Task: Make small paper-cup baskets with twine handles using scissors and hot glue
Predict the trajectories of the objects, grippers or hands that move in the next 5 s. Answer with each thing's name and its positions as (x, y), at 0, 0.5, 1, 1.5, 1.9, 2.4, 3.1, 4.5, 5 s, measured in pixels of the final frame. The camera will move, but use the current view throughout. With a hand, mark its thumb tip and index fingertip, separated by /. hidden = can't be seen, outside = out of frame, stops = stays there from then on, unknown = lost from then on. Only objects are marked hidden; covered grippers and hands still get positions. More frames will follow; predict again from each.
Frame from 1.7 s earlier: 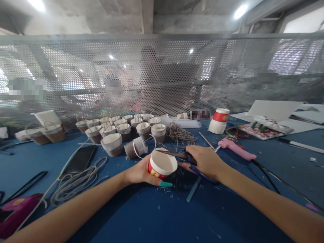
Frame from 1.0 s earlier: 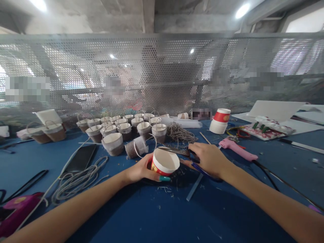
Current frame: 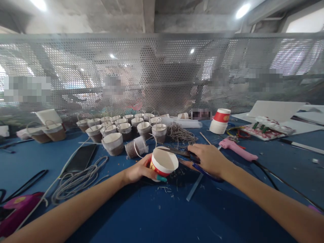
red and white paper cup: (164, 165) (164, 165) (163, 165) (164, 165) (163, 164) (164, 164) (163, 165) (155, 153) (158, 154)
left hand: (160, 181)/(170, 160) (158, 182)/(169, 162) (158, 181)/(169, 160) (159, 181)/(169, 161) (158, 179)/(168, 159) (158, 180)/(169, 159) (158, 181)/(169, 160) (159, 158)/(162, 151) (158, 162)/(164, 153)
right hand: (183, 160)/(191, 157) (182, 161)/(192, 161) (182, 161)/(191, 158) (181, 163)/(190, 161) (182, 159)/(191, 159) (182, 161)/(191, 159) (181, 162)/(191, 161) (183, 154)/(194, 157) (185, 153)/(193, 151)

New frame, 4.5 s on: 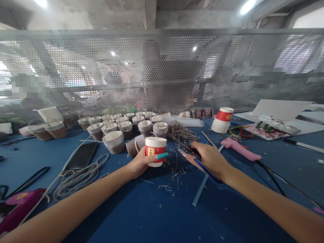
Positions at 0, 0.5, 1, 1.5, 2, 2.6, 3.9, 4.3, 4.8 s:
red and white paper cup: (156, 151) (159, 152) (161, 157) (162, 158) (162, 158) (163, 159) (163, 155) stops
blue-handled scissors: (194, 154) (189, 149) (188, 149) (189, 149) (188, 150) (187, 151) (187, 151) (186, 152) (185, 154)
left hand: (161, 156)/(163, 150) (159, 161)/(165, 151) (161, 164)/(169, 156) (162, 165)/(169, 158) (163, 164)/(169, 159) (164, 167)/(170, 158) (168, 160)/(165, 149) (168, 164)/(163, 144) (169, 165)/(164, 146)
right hand: (185, 153)/(196, 156) (187, 152)/(195, 150) (185, 152)/(195, 148) (186, 152)/(195, 149) (185, 153)/(194, 147) (185, 154)/(192, 147) (186, 154)/(194, 148) (185, 156)/(193, 148) (184, 158)/(192, 149)

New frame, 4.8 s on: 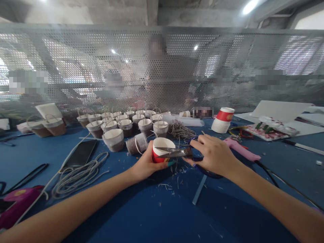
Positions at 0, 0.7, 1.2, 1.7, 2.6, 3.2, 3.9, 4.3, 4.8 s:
red and white paper cup: (163, 152) (163, 153) (158, 147) (158, 149) (157, 147) (159, 149) stops
blue-handled scissors: (186, 153) (187, 151) (198, 142) (196, 139) (193, 142) (187, 149) (188, 151) (187, 150) (190, 147)
left hand: (170, 164)/(165, 144) (171, 168)/(164, 144) (160, 148)/(159, 138) (166, 162)/(160, 142) (165, 158)/(159, 140) (162, 157)/(157, 141) (163, 159)/(156, 140) stops
right hand: (185, 157)/(193, 148) (185, 158)/(192, 148) (188, 144)/(192, 147) (191, 142)/(193, 152) (186, 149)/(190, 149) (186, 156)/(189, 151) (185, 156)/(190, 154) (183, 155)/(189, 153) (186, 151)/(193, 151)

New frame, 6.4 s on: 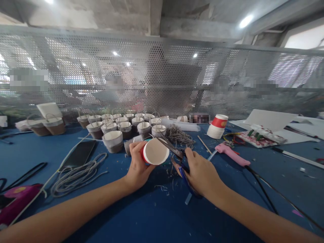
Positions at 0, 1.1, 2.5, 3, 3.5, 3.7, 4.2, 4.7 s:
blue-handled scissors: (180, 156) (186, 153) (182, 158) (187, 151) (183, 156) stops
left hand: (157, 158)/(148, 142) (156, 150)/(153, 142) (155, 163)/(160, 147) (146, 141)/(160, 150) (147, 141)/(159, 151) (148, 141)/(158, 151) stops
right hand: (176, 162)/(184, 157) (181, 156)/(186, 155) (178, 161)/(185, 162) (182, 154)/(188, 156) (179, 159)/(186, 158) stops

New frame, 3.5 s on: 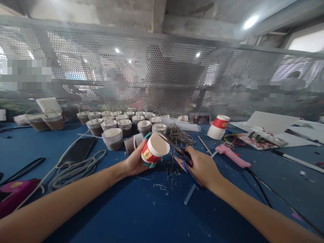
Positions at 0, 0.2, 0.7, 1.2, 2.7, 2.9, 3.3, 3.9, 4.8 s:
red and white paper cup: (155, 148) (155, 149) (156, 150) (157, 151) (157, 153) (157, 152) (157, 154) (156, 155) (155, 157)
left hand: (147, 139)/(159, 150) (148, 140)/(158, 150) (149, 140)/(158, 150) (149, 140)/(159, 150) (150, 141)/(160, 151) (150, 141)/(161, 152) (151, 142)/(162, 153) (153, 144)/(161, 155) (153, 145)/(160, 158)

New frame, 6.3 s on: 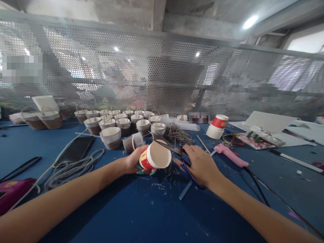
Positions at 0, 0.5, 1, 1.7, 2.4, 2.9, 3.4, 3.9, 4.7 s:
red and white paper cup: (155, 156) (155, 158) (156, 161) (155, 164) (155, 163) (155, 161) (160, 150) (159, 150) (159, 155)
blue-handled scissors: (181, 154) (182, 156) (182, 154) (181, 155) (181, 156) (183, 157) (191, 148) (189, 150) (195, 143)
left hand: (154, 145)/(158, 165) (154, 145)/(159, 165) (154, 146)/(159, 167) (155, 148)/(163, 163) (154, 148)/(157, 167) (153, 147)/(158, 164) (150, 149)/(164, 152) (155, 155)/(163, 148) (158, 162)/(166, 153)
right hand: (176, 159)/(183, 154) (175, 161)/(183, 158) (177, 161)/(183, 154) (175, 165)/(181, 151) (175, 166)/(182, 158) (177, 163)/(184, 157) (184, 148)/(186, 150) (182, 149)/(187, 153) (188, 142)/(194, 151)

